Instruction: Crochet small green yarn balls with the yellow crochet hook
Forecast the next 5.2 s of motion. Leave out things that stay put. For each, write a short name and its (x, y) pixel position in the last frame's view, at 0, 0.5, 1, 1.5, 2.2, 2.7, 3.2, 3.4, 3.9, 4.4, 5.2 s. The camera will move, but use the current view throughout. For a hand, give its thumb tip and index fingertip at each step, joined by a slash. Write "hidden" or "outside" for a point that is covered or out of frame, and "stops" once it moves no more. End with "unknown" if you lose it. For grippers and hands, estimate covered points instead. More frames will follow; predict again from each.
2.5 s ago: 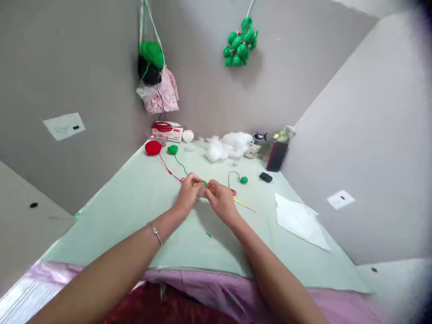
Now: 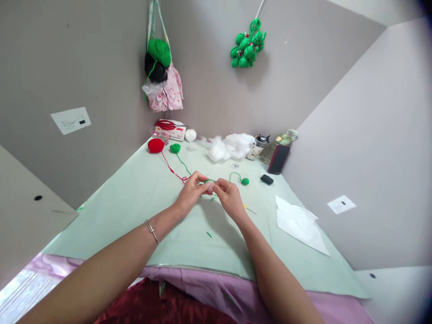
left hand: (214, 183)/(207, 183) (210, 180)/(207, 180) (208, 176)/(208, 173) (212, 182)/(205, 182) (206, 175)/(206, 172) (213, 182)/(208, 182) unknown
right hand: (212, 184)/(216, 194) (207, 186)/(212, 196) (207, 188)/(206, 196) (210, 183)/(214, 195) (214, 181)/(216, 187) (210, 185)/(215, 194) (206, 190)/(210, 195) (212, 182)/(217, 191) (209, 184)/(213, 192) (206, 188)/(210, 195) (209, 184)/(208, 194)

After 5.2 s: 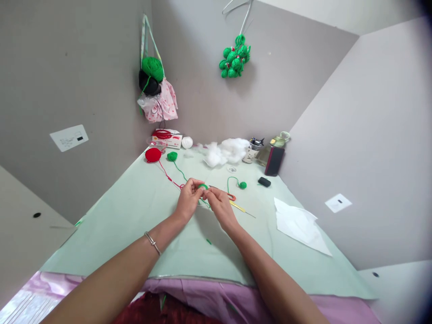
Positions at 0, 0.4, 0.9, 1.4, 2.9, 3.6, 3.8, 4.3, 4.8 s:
small green crochet piece with trailing yarn: (204, 187) (204, 186) (202, 188) (189, 180) (201, 187) (199, 186) (197, 184) (205, 192) (208, 192)
yellow crochet hook: (241, 209) (241, 209) (241, 209) (235, 203) (222, 209) (211, 205) (222, 220) (215, 198) (219, 194)
left hand: (205, 182)/(205, 179) (207, 187)/(204, 185) (203, 183)/(204, 181) (194, 178)/(190, 175) (207, 191)/(205, 186) (203, 183)/(203, 179) (201, 180)/(201, 177) (205, 184)/(206, 182) (208, 191)/(206, 190)
right hand: (205, 190)/(205, 200) (205, 188)/(210, 199) (200, 197)/(198, 203) (231, 192)/(227, 195) (208, 193)/(205, 199) (202, 194)/(204, 202) (201, 205)/(200, 214) (202, 197)/(203, 190) (206, 193)/(208, 191)

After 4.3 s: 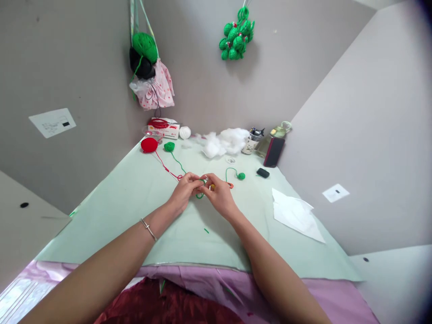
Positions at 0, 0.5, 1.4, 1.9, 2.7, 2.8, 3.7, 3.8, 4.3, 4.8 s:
yellow crochet hook: (213, 187) (217, 184) (215, 203) (223, 203) (209, 193) (210, 192) (218, 183) (218, 183) (241, 193) (241, 193)
right hand: (200, 187)/(201, 181) (203, 183)/(206, 181) (205, 187)/(201, 197) (206, 181)/(206, 190) (200, 186)/(201, 196) (197, 193)/(195, 205) (201, 180)/(207, 186) (202, 179)/(207, 186) (204, 182)/(206, 182) (214, 174)/(216, 181)

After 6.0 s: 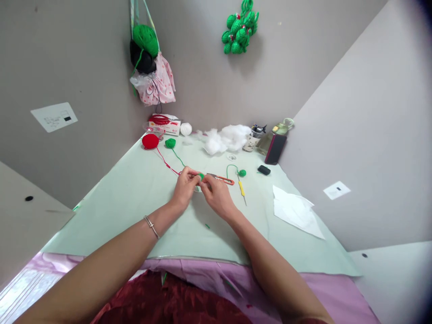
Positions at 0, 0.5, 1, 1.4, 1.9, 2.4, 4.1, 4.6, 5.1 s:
small green crochet piece with trailing yarn: (201, 177) (205, 175) (203, 175) (203, 177) (206, 174) (202, 176) (204, 175) (204, 177) (197, 186)

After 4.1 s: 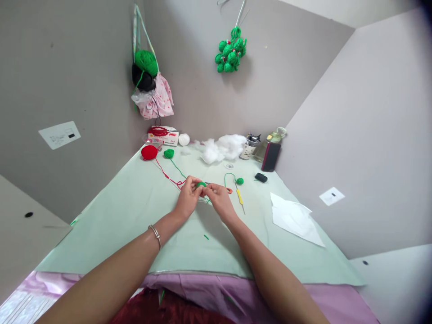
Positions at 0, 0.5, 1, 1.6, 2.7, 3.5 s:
small green crochet piece with trailing yarn: (202, 184) (202, 186) (195, 196) (200, 187) (201, 186) (191, 175)
right hand: (204, 188)/(203, 196) (204, 190)/(202, 198) (199, 194)/(204, 198) (204, 194)/(204, 197) (204, 192)/(203, 198) (217, 185)/(214, 190)

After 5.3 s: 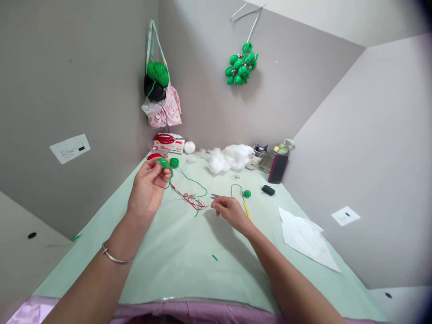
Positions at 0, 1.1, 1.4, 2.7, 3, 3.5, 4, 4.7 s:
small green crochet piece with trailing yarn: (164, 164) (195, 190) (192, 191) (207, 211) (210, 205) (210, 206) (211, 204) (207, 204)
small tuft of white stuffing: hidden (207, 145) (212, 157) (216, 206) (215, 207) (211, 206) stops
left hand: (164, 163)/(160, 161) (199, 186)/(196, 190) (196, 188)/(195, 182) (211, 208)/(208, 204) (221, 207)/(209, 203) (217, 204)/(206, 204) (217, 206)/(210, 205) (214, 206)/(205, 204)

